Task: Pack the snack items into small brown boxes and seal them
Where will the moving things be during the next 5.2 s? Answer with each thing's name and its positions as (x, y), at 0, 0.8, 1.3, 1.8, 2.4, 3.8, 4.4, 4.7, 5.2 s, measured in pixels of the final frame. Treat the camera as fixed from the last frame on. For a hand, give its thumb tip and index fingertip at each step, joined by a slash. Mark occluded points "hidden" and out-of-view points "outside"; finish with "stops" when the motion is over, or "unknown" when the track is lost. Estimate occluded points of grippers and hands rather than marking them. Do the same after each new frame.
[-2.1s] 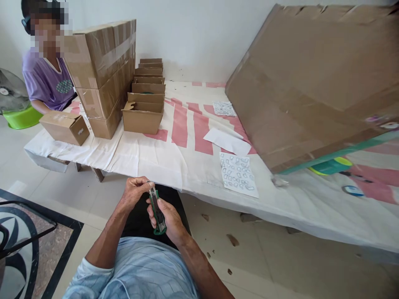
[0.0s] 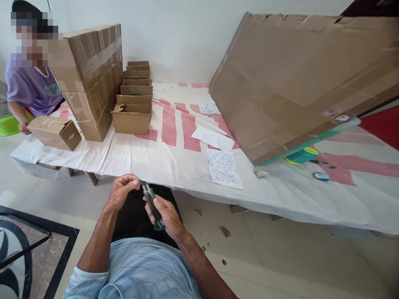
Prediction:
green utility knife: (153, 208) (179, 162) (189, 164) (189, 164) (181, 168) (183, 168) (178, 164) (187, 167) (187, 167)
small brown cardboard box: (55, 133) (55, 133) (55, 133) (55, 133) (55, 133) (62, 139) (103, 153) (128, 158) (122, 151)
left hand: (140, 182)/(139, 185) (138, 177)/(137, 189) (140, 176)/(135, 191) (141, 178)/(137, 192) (124, 176)/(120, 175) (48, 127)/(38, 125) (87, 149)/(80, 142) (105, 165)/(105, 137) (97, 157)/(98, 136)
right hand: (153, 197)/(143, 202) (180, 166)/(178, 164) unknown

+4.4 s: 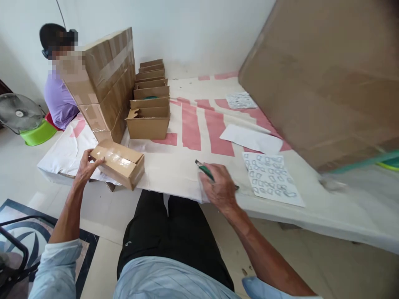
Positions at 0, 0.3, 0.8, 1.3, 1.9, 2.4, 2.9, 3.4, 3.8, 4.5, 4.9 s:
green utility knife: (206, 172) (218, 178) stops
small brown cardboard box: (118, 164) (146, 170) (139, 161) (139, 161) (136, 163) (135, 163) (135, 164) (136, 164) (138, 164) (159, 167) (164, 168)
left hand: (103, 159)/(96, 152) (122, 177)/(120, 145) (113, 168)/(113, 145) (109, 167)/(109, 146) (109, 168)/(110, 146) (107, 166)/(108, 147) (109, 168)/(110, 147) (110, 167)/(113, 147) (111, 170)/(113, 146) unknown
right hand: (200, 173)/(199, 166) (179, 175)/(176, 165) (181, 175)/(176, 168) (160, 168)/(153, 160) (156, 165)/(149, 158) (153, 165)/(151, 162) (153, 164)/(153, 163) (154, 163)/(153, 165) (160, 163)/(159, 166) (186, 172)/(180, 169) (200, 173)/(192, 172)

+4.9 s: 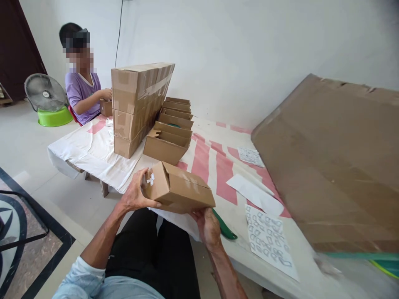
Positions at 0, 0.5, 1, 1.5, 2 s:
small brown cardboard box: (178, 189) (173, 189) (180, 195) (183, 196) (170, 186)
left hand: (160, 207)/(149, 168) (161, 210)/(152, 172) (175, 213)/(170, 171) (175, 214)/(171, 172) (149, 198)/(145, 165)
right hand: (207, 206)/(197, 203) (211, 203)/(211, 198) (169, 183)/(165, 183) (168, 178)/(167, 185) (213, 167)/(205, 178)

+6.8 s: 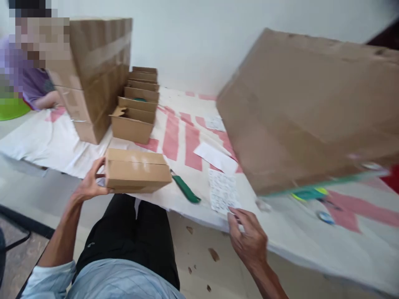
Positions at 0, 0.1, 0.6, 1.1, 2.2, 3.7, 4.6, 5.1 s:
green utility knife: (185, 189) (185, 189) (185, 189) (185, 189) (185, 189) (140, 170) (129, 168) (132, 162)
small brown cardboard box: hidden (139, 172) (142, 175) (146, 178) (134, 179) stops
right hand: (228, 213)/(222, 208) (224, 207)/(219, 204) (176, 185)/(164, 181) (140, 167)/(137, 168) (161, 175)/(159, 172) (140, 172)/(131, 170) (129, 168)/(120, 169) (132, 160)/(139, 167)

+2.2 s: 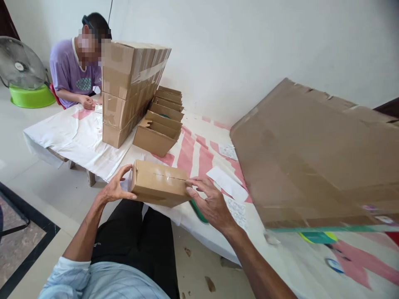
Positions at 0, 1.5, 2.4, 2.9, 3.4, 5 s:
green utility knife: (199, 211) (177, 176) (165, 172) (165, 167) (220, 183) hidden
left hand: (137, 197)/(133, 165) (144, 188)/(142, 167) (144, 190)/(142, 168) (143, 184)/(141, 166) (143, 183)/(143, 156) (145, 188)/(139, 151)
right hand: (189, 185)/(185, 182) (176, 177)/(165, 174) (165, 172)/(154, 171) (166, 166)/(170, 174) (216, 184)/(210, 179) (182, 179)/(184, 183)

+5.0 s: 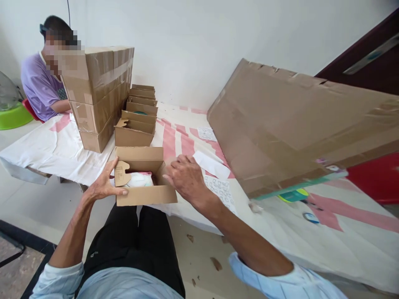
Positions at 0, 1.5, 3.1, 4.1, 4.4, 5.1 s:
small brown cardboard box: (143, 179) (143, 179) (154, 184) (154, 184) (154, 184) (158, 175)
white and pale green soft packet: (138, 179) (140, 173) (141, 131) (155, 100) (160, 94) (117, 142)
left hand: (127, 191)/(118, 155) (125, 197)/(119, 160) (134, 125)/(133, 124) unknown
right hand: (163, 174)/(165, 177) (145, 180)/(137, 170) (158, 128)/(151, 126) (189, 94)/(168, 91) (194, 89)/(181, 78) (165, 159)/(165, 154)

